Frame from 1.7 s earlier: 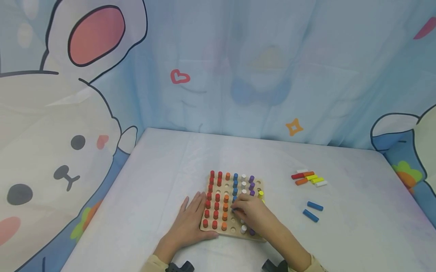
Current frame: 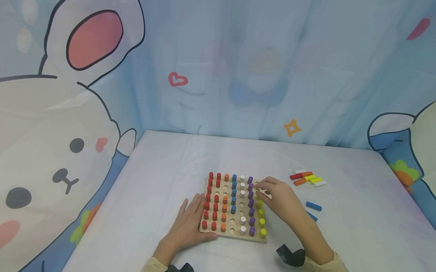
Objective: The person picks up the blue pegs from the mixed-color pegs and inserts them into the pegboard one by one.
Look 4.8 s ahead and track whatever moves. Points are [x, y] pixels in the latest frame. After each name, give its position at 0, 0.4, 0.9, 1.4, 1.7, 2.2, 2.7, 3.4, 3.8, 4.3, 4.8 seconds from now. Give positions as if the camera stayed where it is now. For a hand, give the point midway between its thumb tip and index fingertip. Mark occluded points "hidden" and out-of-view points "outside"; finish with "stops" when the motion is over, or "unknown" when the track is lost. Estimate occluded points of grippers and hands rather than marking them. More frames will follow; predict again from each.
blue peg: [313, 206] [313, 206] [313, 206] [313, 206] [313, 206] [311, 206] [311, 207] [309, 203] [308, 200] [303, 197] [297, 196]
right hand: [266, 191] [289, 184] [317, 186] [323, 195] [321, 199] [317, 201] [317, 201] [314, 198] [312, 193] [309, 189] [303, 189]

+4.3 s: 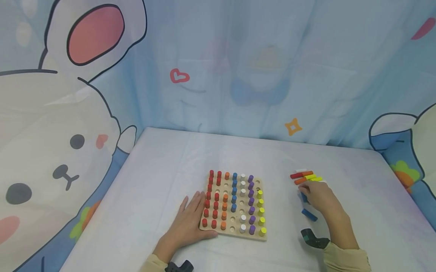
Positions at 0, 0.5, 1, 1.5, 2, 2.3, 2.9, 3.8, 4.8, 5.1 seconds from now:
blue peg: [304, 196] [297, 195] [292, 195] [288, 194] [286, 193] [284, 193] [280, 193] [276, 192] [267, 194] [263, 196]
right hand: [309, 188] [304, 188] [299, 190] [296, 190] [295, 193] [294, 194] [290, 193] [286, 192] [276, 195] [273, 196]

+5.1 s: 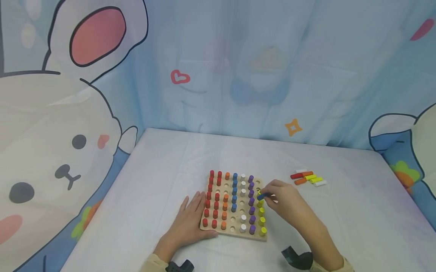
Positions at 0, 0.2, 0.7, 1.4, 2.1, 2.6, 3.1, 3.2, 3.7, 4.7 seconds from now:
blue peg: [263, 196] [260, 197] [251, 203] [240, 211] [235, 216] stops
right hand: [273, 196] [270, 198] [260, 203] [250, 212] [244, 216] [243, 215] [243, 217] [243, 217] [244, 216] [254, 210]

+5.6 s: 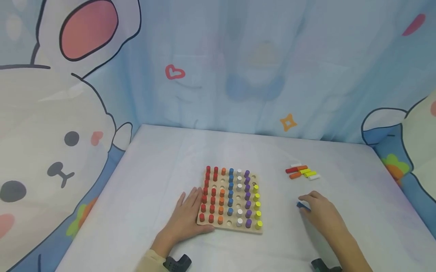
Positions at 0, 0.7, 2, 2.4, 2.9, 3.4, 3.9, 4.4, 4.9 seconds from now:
blue peg: [302, 206] [302, 205] [295, 195] [288, 190] [281, 183] [274, 181] [269, 182] [264, 184] [256, 190]
right hand: [310, 205] [309, 206] [299, 196] [295, 190] [289, 184] [281, 181] [277, 182] [272, 184] [265, 191]

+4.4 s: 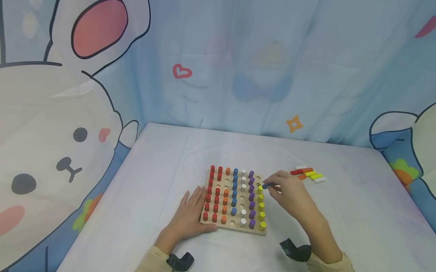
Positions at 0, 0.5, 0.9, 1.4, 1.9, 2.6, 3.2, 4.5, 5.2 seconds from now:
blue peg: [268, 185] [261, 191] [251, 197] [242, 206] [237, 214] [234, 220] stops
right hand: [277, 186] [269, 192] [260, 198] [253, 207] [247, 214] [243, 219] [242, 220] stops

